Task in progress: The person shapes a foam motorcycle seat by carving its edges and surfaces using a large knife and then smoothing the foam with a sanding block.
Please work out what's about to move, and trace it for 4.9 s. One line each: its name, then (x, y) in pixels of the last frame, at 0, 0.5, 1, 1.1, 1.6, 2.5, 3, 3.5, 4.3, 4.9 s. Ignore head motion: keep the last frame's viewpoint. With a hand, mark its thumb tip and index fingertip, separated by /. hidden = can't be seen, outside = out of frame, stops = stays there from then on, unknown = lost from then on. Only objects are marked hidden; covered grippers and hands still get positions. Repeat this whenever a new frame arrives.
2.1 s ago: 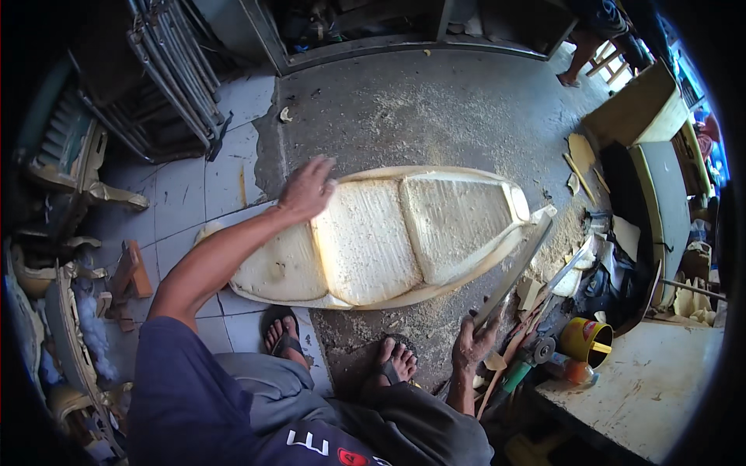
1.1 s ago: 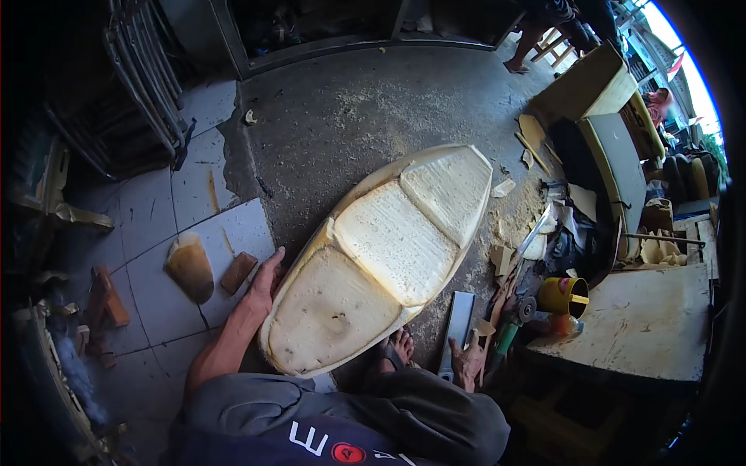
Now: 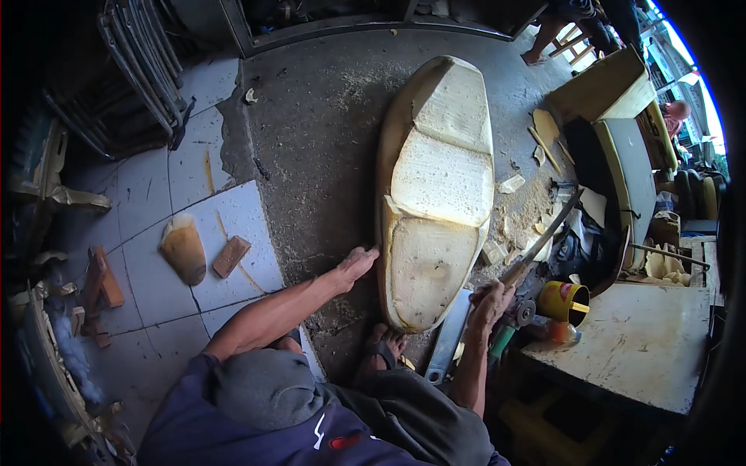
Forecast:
long knife with wooden handle: (544, 239) (400, 194) (404, 195) (400, 194) (393, 198) (521, 310) (500, 291) (514, 260) (514, 243) (519, 243)
left hand: (379, 248)/(380, 250) (386, 223)/(382, 204) (387, 226)/(385, 207) (385, 225)/(384, 208) (381, 205)/(389, 189) (393, 242)/(383, 233) (377, 238)/(372, 212) (450, 236)/(470, 218) (450, 239)/(472, 221) (456, 243)/(474, 224)
right hand: (499, 280)/(498, 281) (409, 260)/(421, 234) (408, 260)/(418, 235) (407, 262)/(417, 237) (409, 262)/(413, 234) (485, 342)/(502, 339) (443, 321)/(466, 307) (425, 311)/(450, 295) (444, 290)/(468, 274) (474, 276)/(493, 264)

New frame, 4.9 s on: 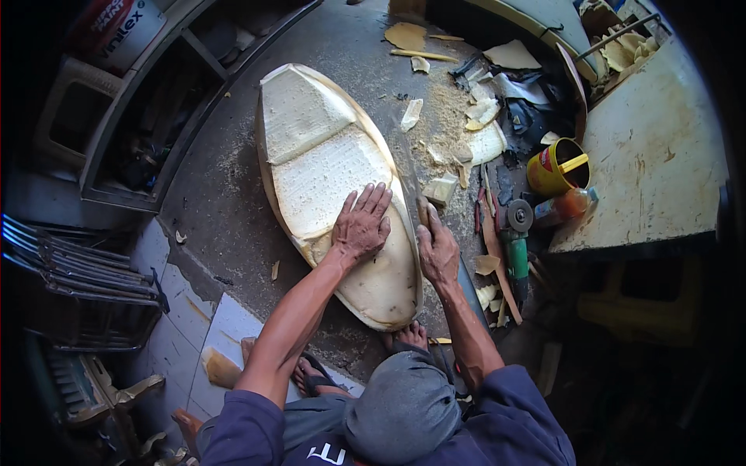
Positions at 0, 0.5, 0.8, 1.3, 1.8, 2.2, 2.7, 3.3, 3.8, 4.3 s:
foam motorcycle seat: (336, 192) (333, 195) (322, 218) (310, 250) (303, 249) (311, 249) (305, 249) (309, 248) stops
flat metal sanding rasp: (471, 294) (451, 279) (464, 271) (346, 259) (346, 261) (388, 216) (359, 238) (371, 234) (385, 217) (392, 211)
long knife with wooden handle: (416, 181) (462, 208) stops
left hand: (385, 218)/(387, 189) (424, 270)/(406, 270) (387, 318)/(375, 313) (375, 349)/(374, 338) (370, 360)/(370, 350) (367, 366)/(363, 359) (363, 367)/(358, 365) stops
right hand: (423, 231)/(434, 207) (451, 318)/(466, 286) (463, 298)/(464, 268) (391, 277)/(363, 262) (396, 268)/(369, 254) (405, 250)/(381, 234) (397, 256)/(372, 241) (399, 255)/(375, 241) (403, 250)/(380, 234) (410, 239)/(391, 219)

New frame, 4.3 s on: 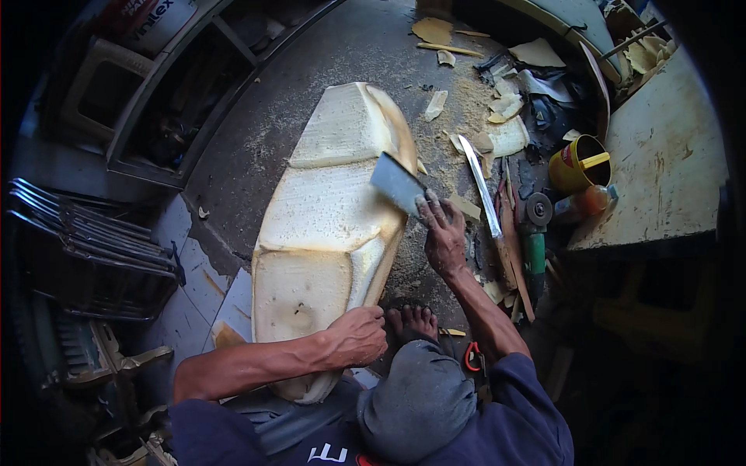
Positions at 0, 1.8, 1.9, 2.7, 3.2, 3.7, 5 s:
foam motorcycle seat: (330, 226) (323, 249) (322, 258) (326, 245) (327, 243) (328, 244) (334, 250)
flat metal sanding rasp: (409, 193) (279, 225) (281, 253) (291, 182) (291, 177) (284, 196) (288, 243)
left hand: (369, 349)/(362, 344) (297, 321)/(284, 297) (304, 323)/(279, 299) (304, 331)/(285, 301) (306, 330)/(280, 302) (310, 337)/(282, 309) (314, 338)/(282, 307)
right hand: (427, 225)/(408, 204) (305, 231)/(275, 243) (305, 227)/(276, 238) (318, 198)/(284, 202) (315, 205)/(282, 207) (317, 213)/(280, 211) (326, 210)/(284, 215)

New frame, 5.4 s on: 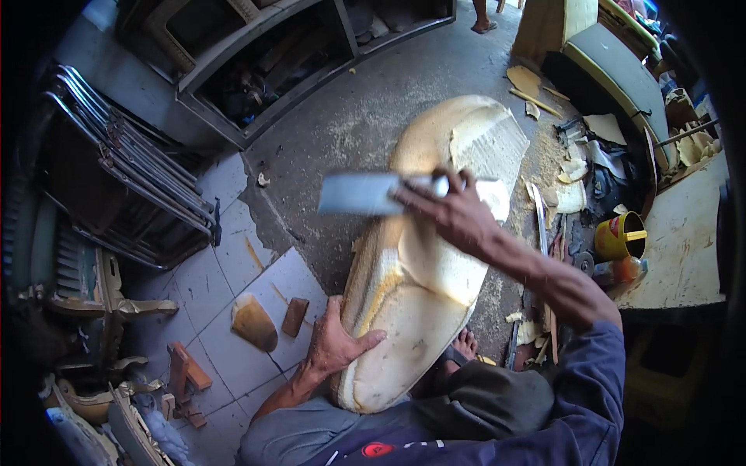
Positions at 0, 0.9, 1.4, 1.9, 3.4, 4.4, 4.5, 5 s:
foam motorcycle seat: (425, 250) (430, 251) (429, 249) (427, 244) (364, 226) (355, 227) (358, 227) (350, 225)
flat metal sanding rasp: (394, 195) (420, 171) (421, 169) (431, 151) (481, 192) (400, 211) (397, 197) (391, 213)
left hand: (384, 339)/(350, 299) (385, 337)/(350, 299) (383, 339)/(350, 300) (385, 339)/(348, 300) (317, 181)/(307, 156) (377, 230)/(369, 203) (379, 231)/(370, 203) (375, 236)/(365, 207)
right hand: (423, 221)/(391, 208) (437, 202)/(409, 184) (430, 213)/(398, 201) (436, 193)/(408, 182) (501, 227)/(492, 202) (416, 231)/(415, 213) (411, 225)/(410, 209) (412, 237)/(410, 218)

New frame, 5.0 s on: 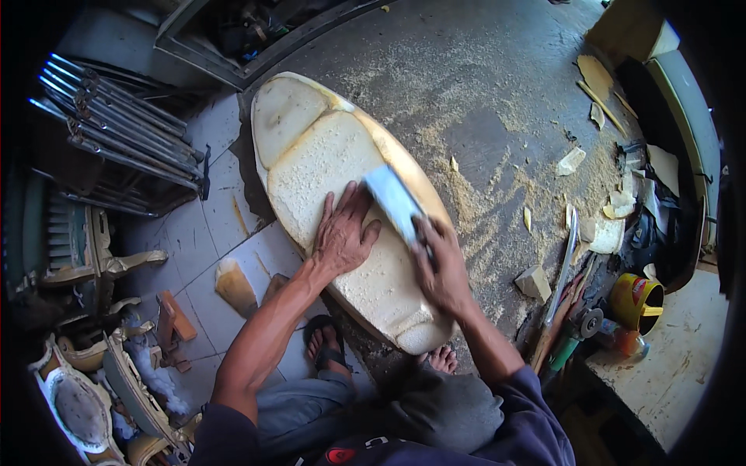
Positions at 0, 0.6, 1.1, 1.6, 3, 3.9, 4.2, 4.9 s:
foam motorcycle seat: (350, 207) (360, 204) (370, 209) (371, 209) (351, 204) (351, 204) (365, 209) (361, 209)
flat metal sanding rasp: (401, 210) (416, 225) (422, 180) (420, 165) (395, 187) (412, 256) (425, 170) (428, 225)
right hand: (419, 247)/(423, 220) (422, 255)/(427, 230) (429, 211)/(432, 195) (422, 195)/(422, 184) (410, 222)/(414, 200) (427, 296)/(430, 265) (429, 204)/(431, 188) (438, 251)/(441, 229)

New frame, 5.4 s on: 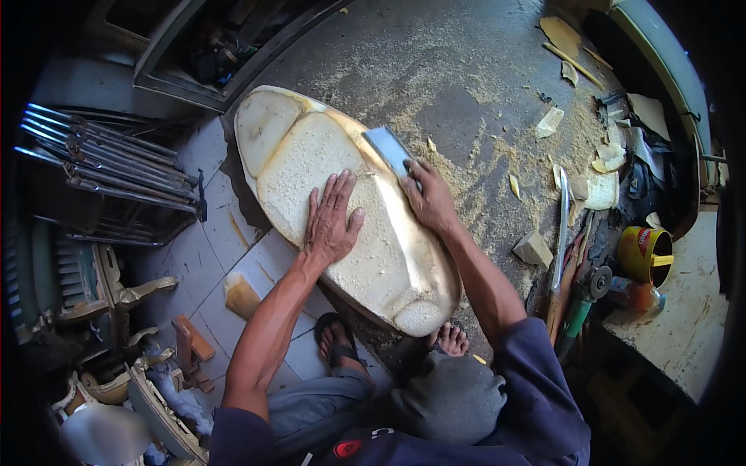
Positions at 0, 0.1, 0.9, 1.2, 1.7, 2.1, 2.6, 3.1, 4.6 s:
foam motorcycle seat: (345, 205) (341, 209) (336, 197) (352, 200) (351, 185) (349, 183) (346, 183) (345, 185) hidden
flat metal sanding rasp: (395, 160) (389, 169) (517, 287) (514, 315) (503, 238) (503, 236) (493, 212) (498, 193) (501, 233)
left hand: (356, 211)/(347, 176) (351, 213)/(341, 179) (444, 267)/(439, 230) (464, 240)/(465, 219) (462, 178)/(461, 147) (458, 194)/(453, 161) (449, 195)/(442, 154) (451, 201)/(446, 158) unknown
right hand: (404, 189)/(405, 176) (400, 200)/(400, 186) (525, 288)/(525, 263) (507, 345)/(525, 309) (484, 308)/(506, 269) (477, 299)/(495, 260) (481, 281)/(492, 237) (492, 274)/(502, 230) (493, 294)/(503, 252)

